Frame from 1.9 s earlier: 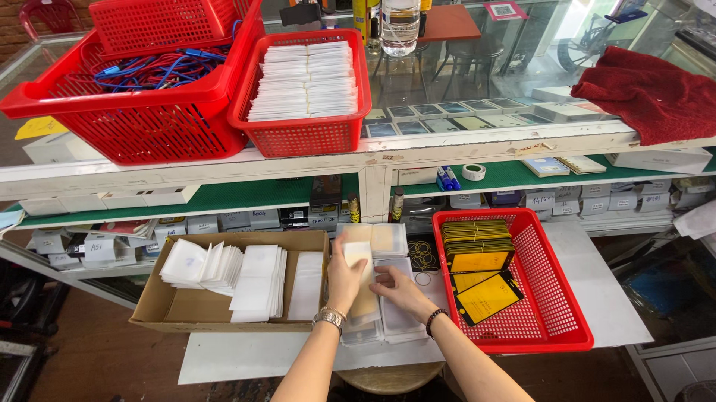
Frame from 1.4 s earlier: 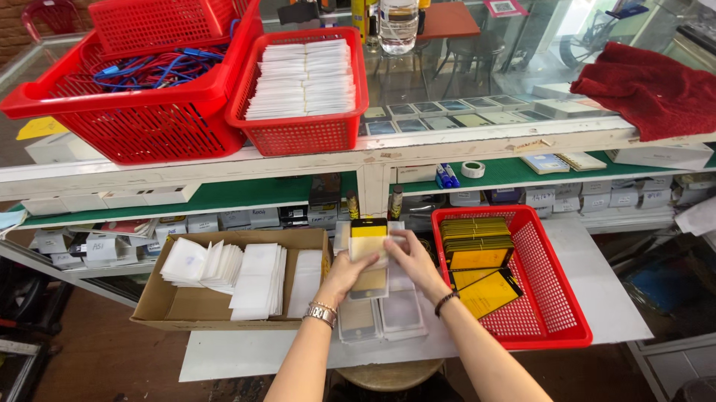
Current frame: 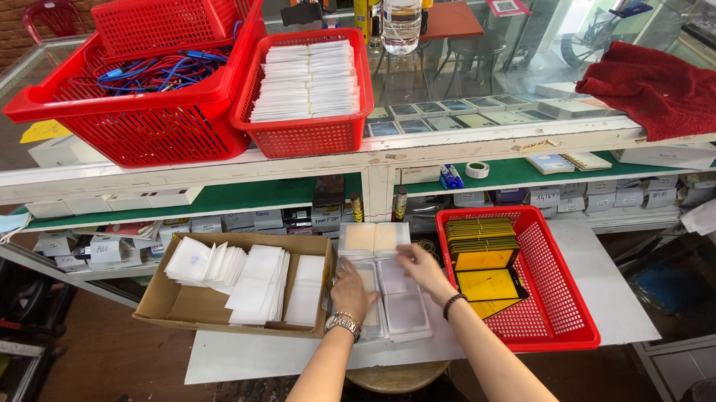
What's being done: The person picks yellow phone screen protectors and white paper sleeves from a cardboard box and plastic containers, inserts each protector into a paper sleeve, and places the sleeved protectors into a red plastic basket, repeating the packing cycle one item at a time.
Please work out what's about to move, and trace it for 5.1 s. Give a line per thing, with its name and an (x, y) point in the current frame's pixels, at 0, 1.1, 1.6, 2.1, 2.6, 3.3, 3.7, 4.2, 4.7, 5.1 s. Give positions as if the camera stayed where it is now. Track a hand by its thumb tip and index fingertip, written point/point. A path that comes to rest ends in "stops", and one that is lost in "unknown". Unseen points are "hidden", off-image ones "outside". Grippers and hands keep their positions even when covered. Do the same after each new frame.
yellow screen protector: (366, 297) (371, 230) (491, 227) (488, 285) (488, 286) (488, 286) (488, 286) (488, 286) hidden hidden
white translucent sleeve: (366, 297) (372, 244) (375, 278) (288, 280) (297, 290) (297, 290) (297, 290) (297, 290) hidden hidden
yellow screen protector: hidden (366, 301) (366, 301) (366, 301) (366, 301) (365, 297) (363, 270) (376, 262) (500, 275) (487, 285)
white translucent sleeve: hidden (366, 301) (366, 301) (366, 301) (366, 301) (365, 297) (363, 270) (374, 273) (320, 266) (304, 287)
left hand: (378, 296)/(338, 255) (375, 229)/(376, 231) (387, 256)/(385, 256) (285, 263)/(276, 249) (377, 287)/(346, 270) (384, 296)/(342, 268) (365, 253)/(355, 245) (381, 257)/(382, 254) (319, 244)/(318, 242) (305, 252)/(296, 239)
right hand: (395, 255)/(396, 246) (385, 244)/(384, 237) (523, 211)/(522, 209) (516, 264)/(530, 277) (429, 223)/(442, 207) (397, 256)/(394, 250) (379, 286)/(379, 279) (392, 249)/(392, 245) (536, 268)/(549, 262) (515, 259)/(539, 265)

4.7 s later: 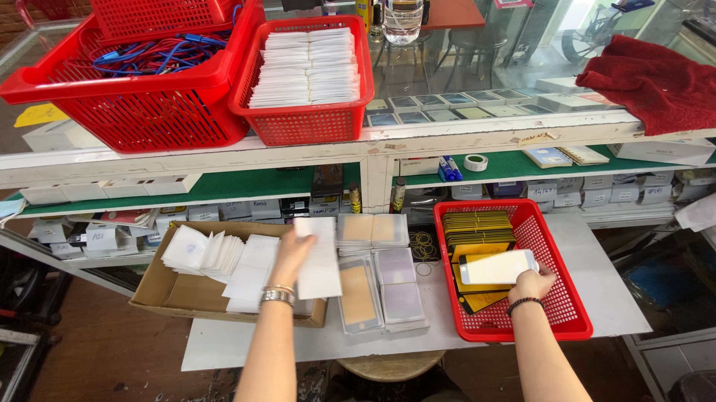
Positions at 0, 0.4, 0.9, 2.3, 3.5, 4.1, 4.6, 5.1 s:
yellow screen protector: (496, 268) (482, 278) (484, 277) hidden hidden hidden hidden hidden
white translucent sleeve: (318, 257) (302, 278) (302, 278) hidden hidden hidden hidden hidden
yellow screen protector: (358, 295) (358, 295) (359, 288) (485, 275) (490, 276) (490, 276) hidden hidden
white translucent sleeve: (358, 295) (358, 295) (359, 288) (291, 269) (298, 277) (298, 277) hidden hidden
yellow screen protector: hidden hidden hidden (360, 295) (361, 252) (421, 243) (484, 273) (486, 276)
white translucent sleeve: hidden hidden hidden (360, 295) (361, 252) (396, 297) (284, 271) (298, 278)
left hand: (317, 235)/(316, 233) (303, 243)/(293, 229) (365, 281)/(334, 259) (292, 250)/(274, 237) (353, 226)/(358, 226) (400, 279)/(400, 277) (285, 248)/(270, 235) (373, 293)/(338, 271)
right hand: (531, 262)/(544, 256) (511, 253)/(534, 258) (413, 231)/(414, 223) (519, 269)/(518, 267) (375, 280)/(366, 275) (442, 218)/(439, 212) (511, 262)/(518, 265) (500, 238)/(523, 240)

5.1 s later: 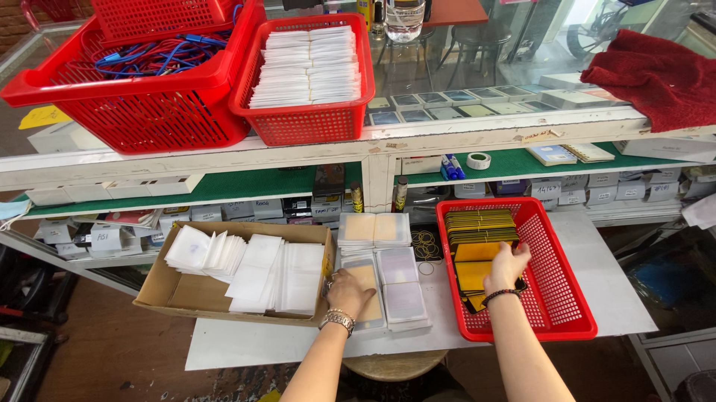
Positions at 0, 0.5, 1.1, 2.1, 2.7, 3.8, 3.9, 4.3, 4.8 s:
yellow screen protector: (362, 291) (365, 290) (365, 285) (423, 235) (490, 273) stops
white translucent sleeve: (362, 291) (365, 290) (365, 285) (399, 293) (283, 274) (303, 275) (303, 275) (303, 275) hidden
yellow screen protector: hidden hidden hidden hidden (362, 292) (362, 238) (364, 237) (381, 249) (488, 231)
white translucent sleeve: hidden hidden hidden hidden (362, 292) (362, 238) (364, 237) (380, 262) (319, 265)
left hand: (376, 292)/(340, 270) (372, 284)/(341, 262) (358, 265)/(353, 254) (410, 279)/(408, 271) (283, 251)/(263, 233) (363, 230)/(360, 229) (356, 217)/(361, 218) (387, 241)/(388, 239) (324, 241)/(323, 245)
right hand: (503, 237)/(527, 238) (433, 228)/(440, 215) (391, 261)/(389, 256) (449, 211)/(448, 208) (517, 275)/(530, 267) (389, 261)/(384, 255) (379, 266)/(371, 256) (399, 251)/(402, 241) (527, 215)/(523, 213)

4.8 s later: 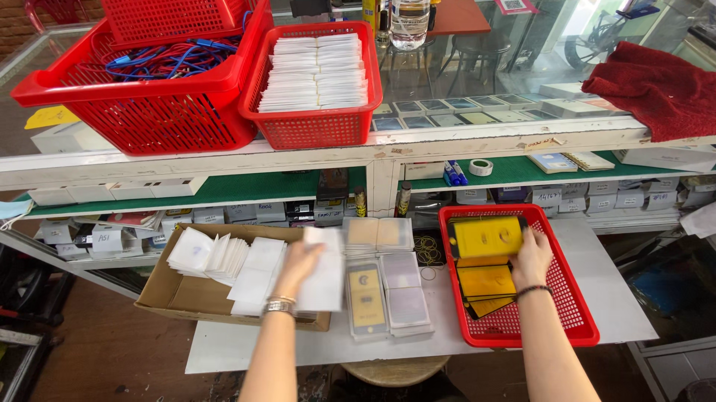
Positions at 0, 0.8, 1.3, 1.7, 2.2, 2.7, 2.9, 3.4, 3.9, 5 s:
yellow screen protector: (489, 238) (484, 282) (492, 282) (492, 282) (492, 282) hidden hidden hidden hidden hidden
white translucent sleeve: (320, 269) (283, 286) (283, 286) (283, 286) (283, 286) hidden hidden hidden hidden hidden
yellow screen protector: (366, 298) (366, 298) (368, 293) (368, 268) (387, 249) (501, 270) (492, 280) stops
white translucent sleeve: (366, 298) (366, 298) (367, 293) (367, 268) (381, 267) (290, 270) (295, 287) stops
yellow screen protector: hidden hidden hidden hidden (367, 299) (367, 299) (367, 299) (367, 299) (366, 295) (409, 237)
white translucent sleeve: hidden hidden hidden hidden (367, 299) (367, 299) (367, 299) (367, 299) (366, 295) (383, 284)
left hand: (326, 245)/(325, 249) (377, 289)/(342, 273) (376, 286)/(344, 266) (373, 250)/(364, 248) (387, 257)/(389, 258) (292, 249)/(276, 246) (289, 255)/(251, 238) (382, 292)/(343, 271) (357, 268)/(348, 265) (403, 267)/(403, 262)
right hand: (528, 223)/(524, 220) (500, 262)/(533, 267) (450, 226)/(457, 213) (377, 280)/(378, 271) (394, 238)/(395, 234) (530, 267)/(546, 261) (517, 277)/(534, 274) (475, 235)/(489, 224) (406, 247)/(408, 237) (429, 207)/(425, 205)

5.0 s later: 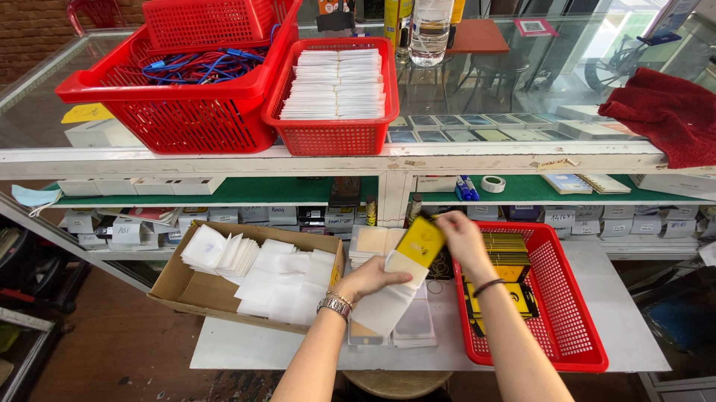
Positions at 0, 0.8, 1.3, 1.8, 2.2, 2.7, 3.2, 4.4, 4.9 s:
yellow screen protector: (417, 248) (492, 298) (496, 299) (496, 299) (496, 299) (496, 299) (496, 299) hidden hidden
white translucent sleeve: (389, 294) (293, 289) (293, 289) (293, 289) (293, 289) (293, 289) hidden hidden hidden
yellow screen protector: hidden (367, 309) (371, 305) (362, 272) (379, 249) (395, 297) (489, 252) (498, 298) (498, 298)
white translucent sleeve: hidden (367, 309) (371, 305) (362, 272) (380, 256) (382, 310) (350, 290) (298, 290) (298, 290)
yellow screen protector: hidden hidden hidden hidden (357, 315) hidden hidden (374, 271) (380, 248)
white translucent sleeve: hidden hidden hidden hidden (357, 315) hidden hidden (374, 270) (380, 248)
left hand: (409, 278)/(410, 273) (363, 265)/(358, 264) (381, 300)/(351, 276) (368, 264)/(362, 257) (380, 236)/(383, 235) (400, 302)/(400, 295) (362, 274)/(360, 274) (393, 281)/(349, 240) (381, 221)/(386, 222)
right hand: (440, 220)/(435, 218) (513, 259)/(548, 258) (417, 252)/(418, 243) (393, 276)/(397, 265) (395, 270)/(387, 263) (476, 225)/(470, 222) (524, 240)/(518, 235) (392, 266)/(397, 257) (389, 270)/(383, 268)

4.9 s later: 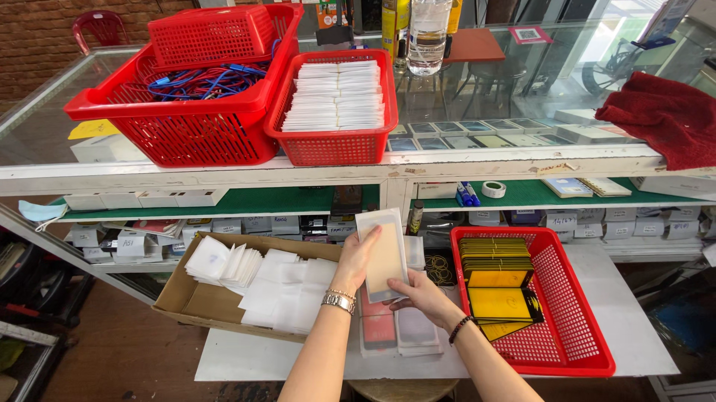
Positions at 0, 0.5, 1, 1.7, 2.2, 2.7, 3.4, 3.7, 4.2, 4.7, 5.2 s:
yellow screen protector: (383, 256) (410, 285) (516, 292) (491, 303) (500, 306) (499, 301) hidden hidden hidden hidden hidden
white translucent sleeve: (383, 256) (408, 293) (332, 270) (306, 297) stops
stack of yellow screen protectors: hidden hidden hidden (497, 313) (499, 313) (499, 304) (455, 275) (416, 277) (416, 281) (416, 278) (388, 275)
left hand: (383, 229)/(388, 230) (418, 275)/(417, 271) (339, 256)/(332, 257) (417, 281)/(415, 279) (479, 311)/(485, 310) (479, 316)/(483, 311) (452, 282)/(450, 259) (412, 286)/(403, 260) (405, 259)/(407, 258) (445, 278)/(391, 259) (382, 252)/(369, 266)
right hand: (393, 278)/(386, 275) (423, 246)/(419, 246) (557, 274)/(561, 274) (500, 255)/(518, 251) (527, 295)/(523, 293) (514, 294)/(536, 310) (465, 262)/(469, 245) (420, 277)/(426, 256) (442, 266)/(434, 252) (432, 278)/(420, 266) (405, 293)/(412, 254)

